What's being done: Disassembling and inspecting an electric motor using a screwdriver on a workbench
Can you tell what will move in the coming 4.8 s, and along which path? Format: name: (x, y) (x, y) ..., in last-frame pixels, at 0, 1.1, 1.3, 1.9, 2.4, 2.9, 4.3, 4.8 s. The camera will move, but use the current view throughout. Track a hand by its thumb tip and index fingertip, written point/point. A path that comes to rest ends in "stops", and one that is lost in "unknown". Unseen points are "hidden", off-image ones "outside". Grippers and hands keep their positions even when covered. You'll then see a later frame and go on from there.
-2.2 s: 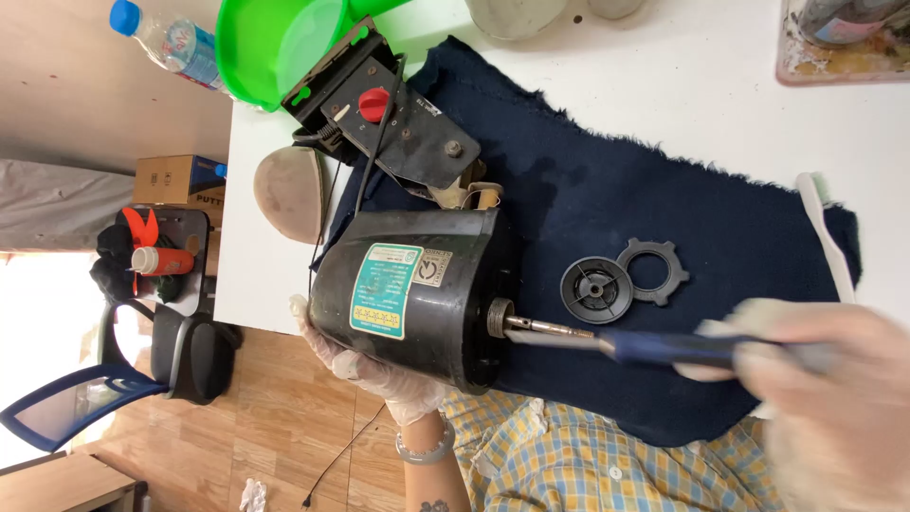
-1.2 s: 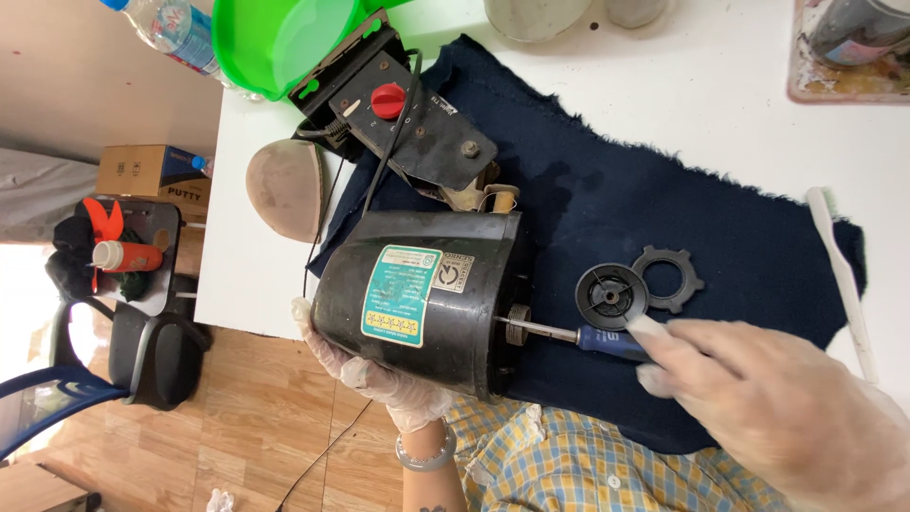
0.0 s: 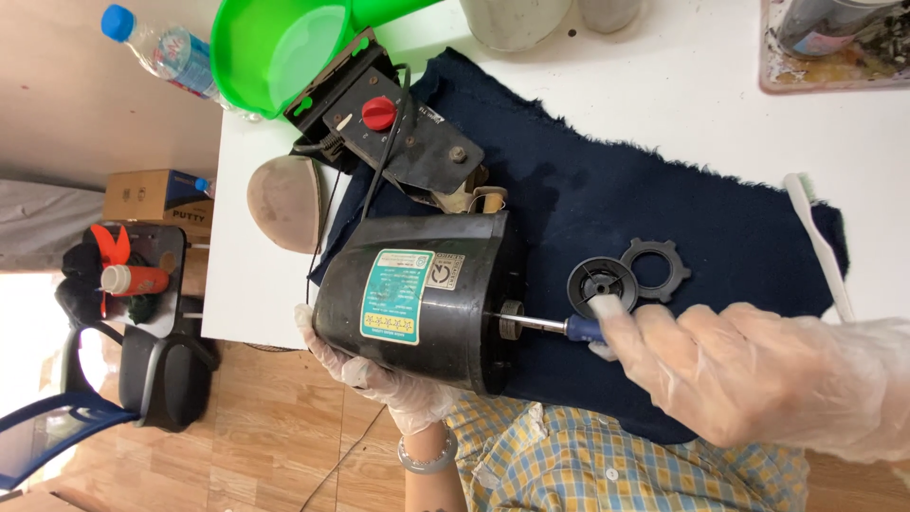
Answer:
blue-handled screwdriver: (594, 330) (588, 324) (618, 331) (593, 327) (611, 315) (653, 379) hidden hidden
left hand: (343, 374)/(305, 314) (377, 325)/(333, 277) (379, 321)/(338, 281) (354, 362)/(312, 310) (430, 448)/(374, 462) (658, 364)/(682, 323) unknown
right hand: (606, 345)/(600, 296) (622, 353)/(615, 327) (623, 341)/(662, 320) (602, 360)/(617, 321) (627, 312)/(632, 239) (636, 365)/(648, 347) unknown

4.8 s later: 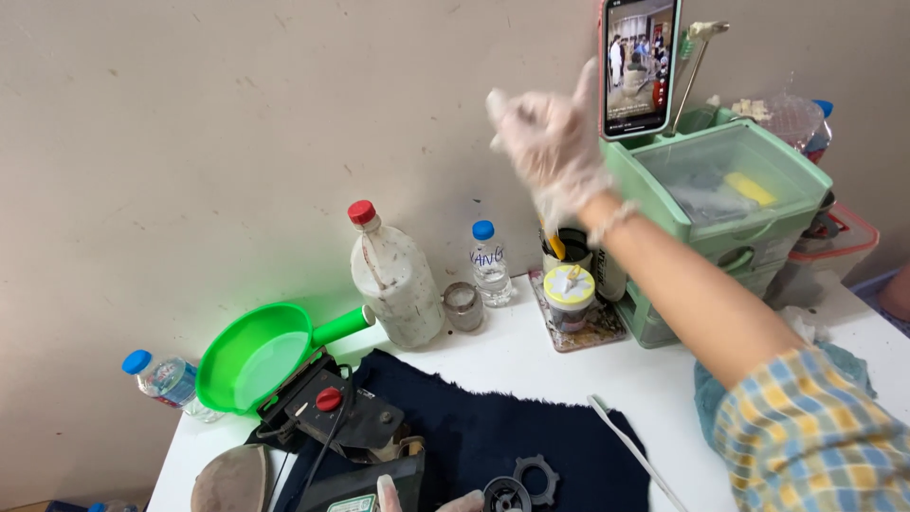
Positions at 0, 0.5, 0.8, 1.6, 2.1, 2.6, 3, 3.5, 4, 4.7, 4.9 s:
right hand: (495, 96)/(504, 147) outside outside outside outside outside outside outside/(596, 502) outside/(591, 493) outside/(586, 508) outside

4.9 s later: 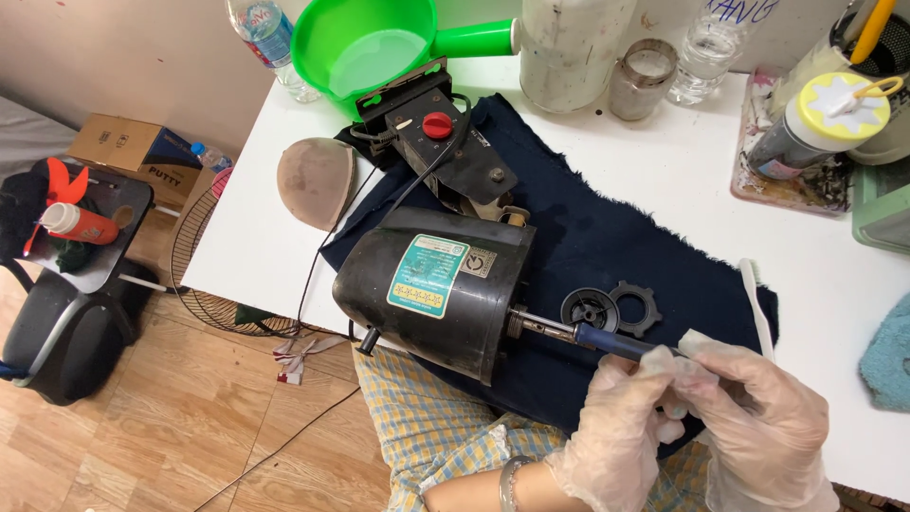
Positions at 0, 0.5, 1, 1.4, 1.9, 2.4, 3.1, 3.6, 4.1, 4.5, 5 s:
left hand: (683, 364)/(670, 375) (663, 352)/(661, 341) (642, 347)/(652, 334) (644, 347)/(661, 330) (655, 369)/(661, 333) (636, 379)/(655, 318) (638, 365)/(648, 327) (624, 370)/(641, 308) (610, 365)/(638, 320) (617, 370)/(641, 334) (629, 379)/(652, 337)
right hand: (674, 371)/(696, 356) (675, 374)/(696, 356) (672, 374)/(686, 360) (673, 376)/(694, 356) (679, 357)/(698, 359) (670, 370)/(692, 376) (657, 369)/(681, 367) (657, 367)/(681, 365) (654, 368)/(680, 366) (650, 372)/(676, 370) (652, 376)/(671, 374)

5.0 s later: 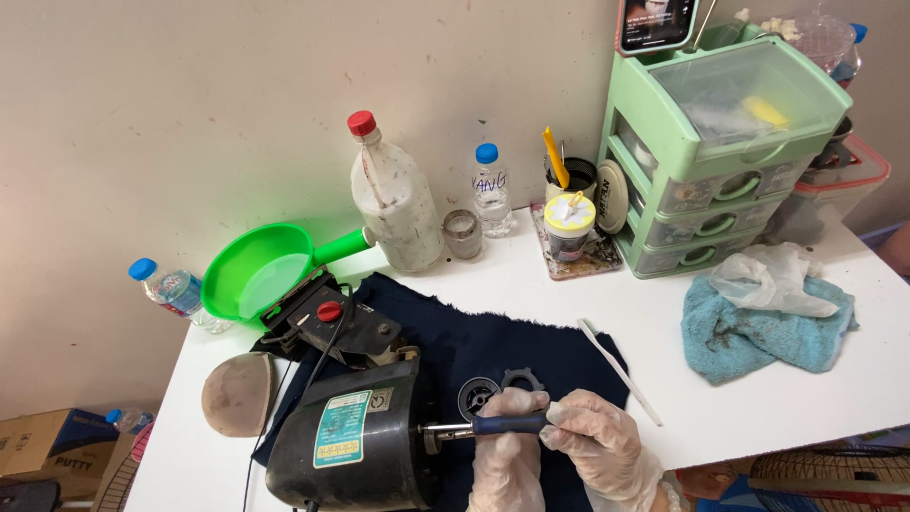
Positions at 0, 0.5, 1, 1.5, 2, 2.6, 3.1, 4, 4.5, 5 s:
left hand: (511, 441)/(524, 403) (511, 441)/(528, 408) (518, 435)/(523, 398) (497, 441)/(517, 400) (497, 438)/(516, 396) (512, 437)/(523, 412) (517, 434)/(523, 412) (507, 439)/(515, 419) (498, 440)/(514, 410) (511, 440)/(521, 410)

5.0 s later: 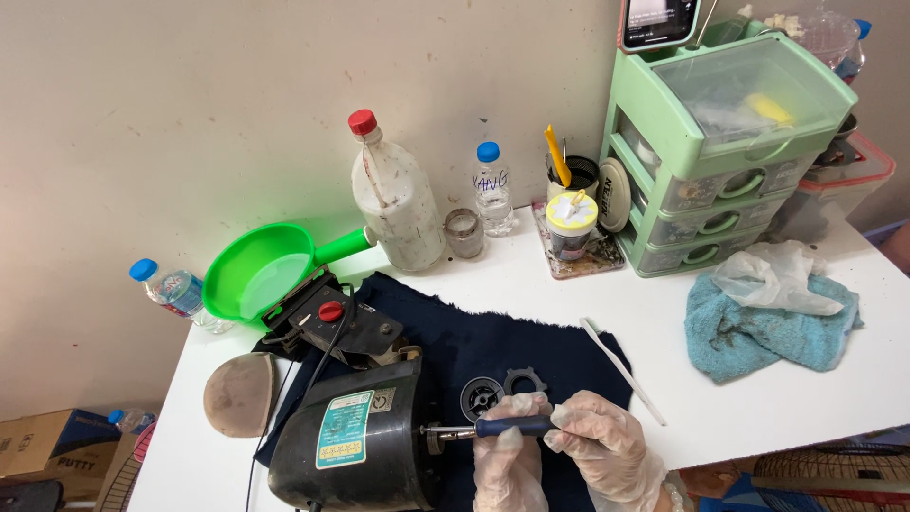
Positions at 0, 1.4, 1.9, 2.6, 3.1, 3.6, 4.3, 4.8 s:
left hand: (513, 439)/(523, 408) (507, 439)/(524, 405) (508, 448)/(523, 394) (511, 444)/(528, 401) (516, 441)/(526, 403) (502, 431)/(516, 413) (486, 432)/(499, 406) (487, 435)/(498, 410)
right hand: (550, 437)/(563, 424) (549, 431)/(558, 423) (547, 431)/(557, 423) (549, 433)/(559, 425) (550, 437)/(561, 427) (551, 437)/(561, 425) (520, 438)/(522, 408) (515, 440)/(512, 443)

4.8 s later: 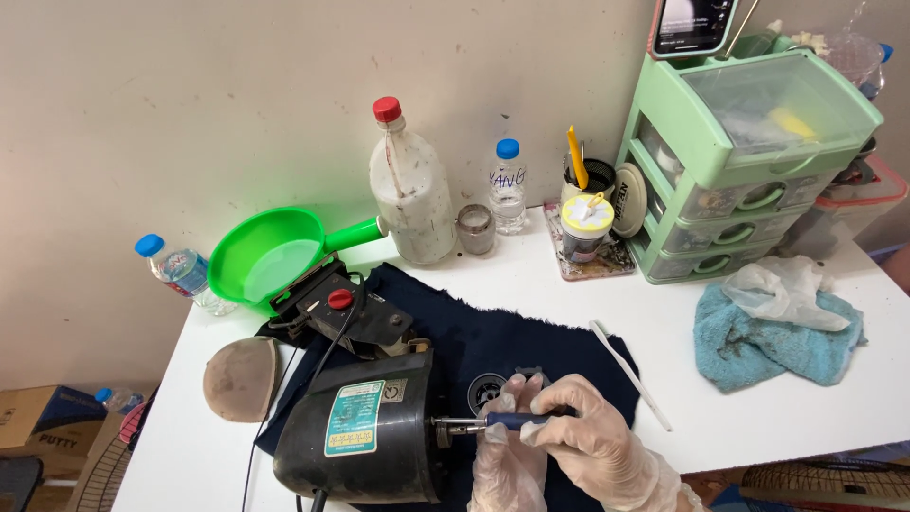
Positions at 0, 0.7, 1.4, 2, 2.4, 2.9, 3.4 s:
blue-handled screwdriver: (509, 421) (508, 428) (512, 426) (514, 428) (509, 417) (522, 412) (570, 367)
left hand: (498, 430)/(509, 406) (499, 432)/(510, 414) (499, 434)/(508, 409) (505, 433)/(510, 410) (493, 429)/(505, 394) (485, 430)/(499, 387) (453, 430)/(454, 395)
right hand: (526, 437)/(525, 439) (528, 452)/(521, 427) (528, 454)/(527, 403) (529, 447)/(541, 428) (533, 438)/(534, 409) (543, 427)/(548, 405) (562, 408)/(551, 378)

